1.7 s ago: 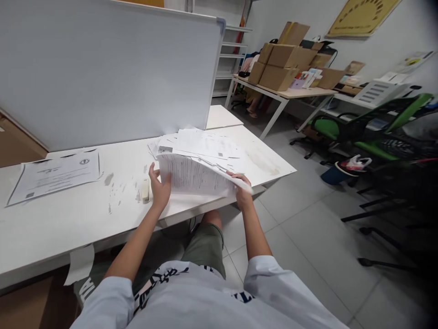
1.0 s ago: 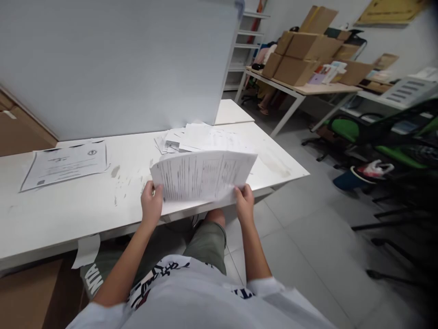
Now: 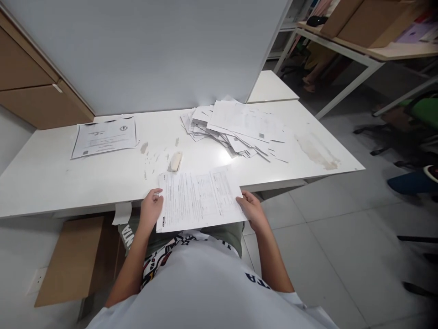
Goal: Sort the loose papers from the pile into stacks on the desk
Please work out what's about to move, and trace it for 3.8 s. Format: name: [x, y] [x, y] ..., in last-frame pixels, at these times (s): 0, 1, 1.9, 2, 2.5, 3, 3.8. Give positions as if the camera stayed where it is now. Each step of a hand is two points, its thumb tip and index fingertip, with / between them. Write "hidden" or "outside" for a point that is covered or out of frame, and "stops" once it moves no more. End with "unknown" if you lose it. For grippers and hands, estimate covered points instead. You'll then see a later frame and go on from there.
bundle of printed form sheets: [200, 200] [208, 198] [204, 195] [204, 194] [217, 192] [197, 104] [96, 137]
left hand: [162, 198]/[163, 192] [172, 181]/[173, 172] [175, 175]/[180, 161] [176, 177]/[180, 163] [177, 180]/[178, 164] [148, 163]/[156, 160] [170, 173]/[173, 161]
right hand: [237, 198]/[236, 194] [243, 201]/[244, 198] [241, 198]/[241, 196] [241, 198]/[241, 196] [255, 198]/[257, 196] [255, 124]/[257, 115] [192, 121]/[199, 106]

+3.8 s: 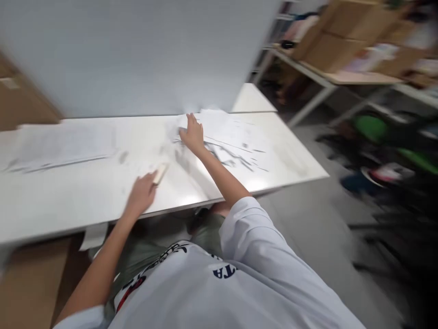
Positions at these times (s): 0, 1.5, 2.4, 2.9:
paper bundle with round logos and QR code: hidden [237, 139] [210, 190] [196, 193]
left hand: [156, 186]/[158, 172] [157, 184]/[157, 171] [181, 195]/[170, 178] [170, 204]/[172, 197]
right hand: [179, 129]/[185, 115] [230, 153]/[231, 147] [204, 212]/[200, 198] [232, 195]/[228, 195]

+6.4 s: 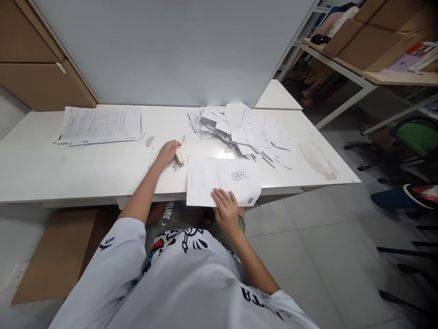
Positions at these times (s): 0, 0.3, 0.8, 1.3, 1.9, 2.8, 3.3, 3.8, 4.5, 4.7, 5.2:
paper bundle with round logos and QR code: [222, 182] [214, 188] [208, 183] [213, 186] [216, 176] [228, 169] [202, 141] [101, 118] [94, 125] [105, 128] [110, 118]
left hand: [176, 143]/[181, 147] [177, 143]/[181, 147] [177, 143]/[182, 146] [178, 144]/[182, 147] [186, 149]/[187, 146] [180, 146]/[186, 150] unknown
right hand: [219, 206]/[208, 192] [218, 214]/[205, 205] [211, 208]/[199, 200] [216, 211]/[207, 201] [219, 199]/[208, 190] [233, 181]/[224, 171] [226, 132]/[214, 128] [128, 117]/[125, 113] [89, 149]/[85, 151] [87, 155]/[89, 149] [164, 124]/[149, 113]

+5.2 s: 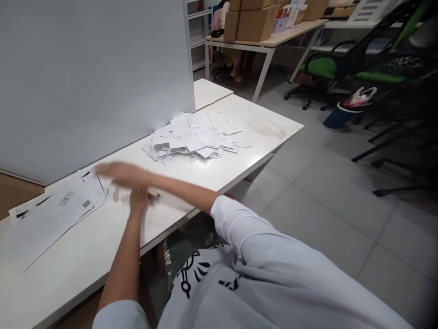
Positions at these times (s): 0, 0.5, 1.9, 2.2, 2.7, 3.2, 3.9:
paper bundle with rectangular border cover: hidden hidden [197, 130] [190, 136] [194, 144] [185, 141] [143, 181]
left hand: [144, 183]/[148, 182] [143, 184]/[149, 184] [144, 185]/[149, 186] [143, 186]/[146, 184] [180, 168]/[184, 171] [164, 146]/[152, 137] [100, 224]/[92, 231]
right hand: [120, 179]/[100, 178] [203, 153]/[199, 150] [184, 140]/[187, 133] [188, 152]/[182, 145] [197, 171]/[191, 164] [193, 166]/[199, 155] [196, 143]/[205, 134]

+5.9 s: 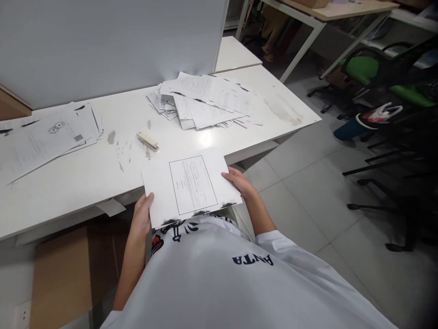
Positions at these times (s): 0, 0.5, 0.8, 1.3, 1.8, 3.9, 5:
paper bundle with rectangular border cover: [192, 185] [191, 189] [188, 190] [196, 187] [186, 166] [45, 130] [52, 138]
paper bundle with text paragraphs: [195, 89] [195, 89] [195, 89] [195, 89] [195, 89] [195, 89] [205, 96]
left hand: [155, 193]/[155, 192] [160, 202]/[155, 189] [159, 203]/[157, 191] [167, 202]/[166, 191] [161, 185]/[164, 189] [165, 153]/[157, 140] [156, 149]/[141, 135]
right hand: [221, 172]/[216, 170] [222, 175]/[222, 176] [225, 173]/[224, 176] [228, 173]/[226, 170] [216, 147]/[215, 146] [93, 113]/[96, 120] [202, 111]/[206, 100]

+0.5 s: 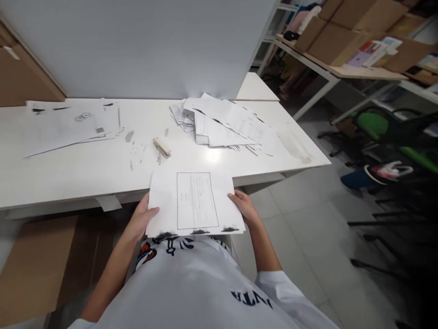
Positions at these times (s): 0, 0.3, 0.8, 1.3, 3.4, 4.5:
paper bundle with rectangular border cover: [196, 201] [194, 201] [202, 200] [198, 177] [81, 115] [84, 123]
paper bundle with text paragraphs: [218, 110] [218, 110] [218, 110] [218, 110] [218, 110] [227, 117]
left hand: [163, 206]/[160, 192] [161, 206]/[161, 195] [169, 207]/[170, 196] [167, 190]/[168, 194] [177, 160]/[173, 146] [170, 154]/[160, 138]
right hand: [228, 194]/[228, 195] [231, 193]/[229, 196] [235, 195]/[232, 191] [228, 166]/[226, 164] [123, 109]/[123, 116] [221, 129]/[226, 121]

